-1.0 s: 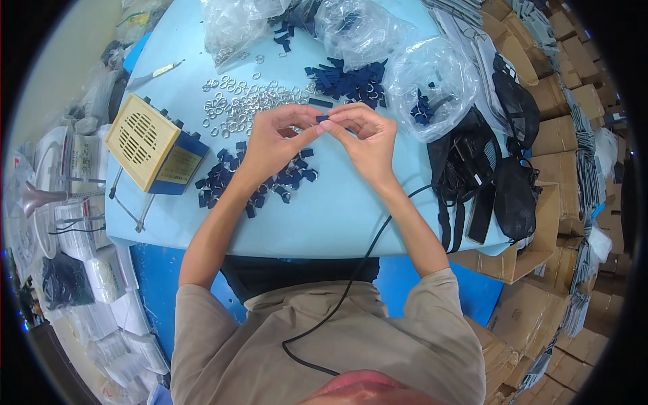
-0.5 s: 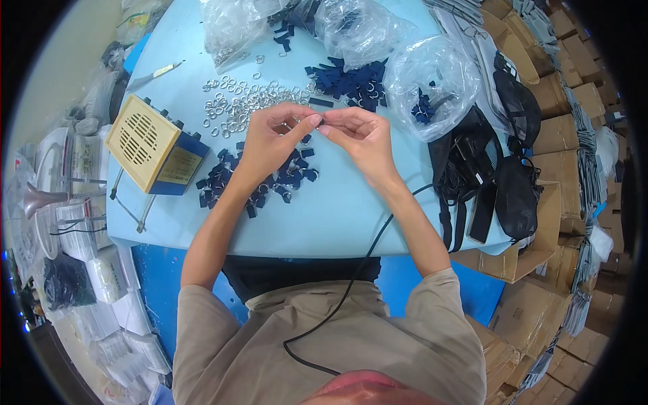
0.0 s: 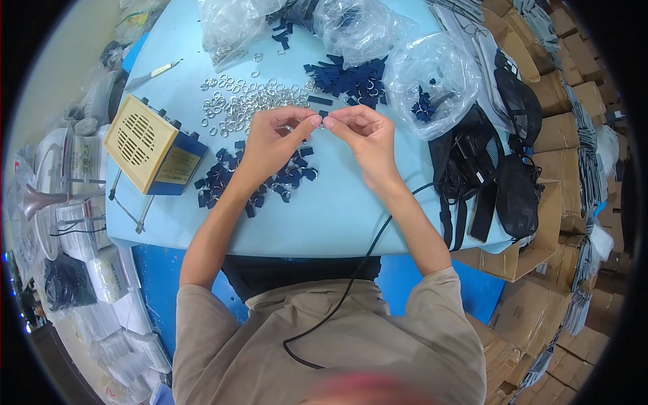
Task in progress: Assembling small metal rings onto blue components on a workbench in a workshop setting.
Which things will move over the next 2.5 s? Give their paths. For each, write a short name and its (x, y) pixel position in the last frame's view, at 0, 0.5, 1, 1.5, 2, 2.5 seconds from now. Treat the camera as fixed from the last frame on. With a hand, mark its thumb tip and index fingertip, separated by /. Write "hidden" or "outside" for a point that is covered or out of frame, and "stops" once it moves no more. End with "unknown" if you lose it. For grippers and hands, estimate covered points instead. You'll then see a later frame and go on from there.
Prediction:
navy fabric tab: hidden hidden hidden (366, 106) (357, 97) (323, 114)
right hand: (327, 123)/(330, 117) (326, 124)/(334, 120) (415, 85)/(421, 89) (375, 113)/(367, 100) (360, 106)/(364, 93) (327, 124)/(330, 112)

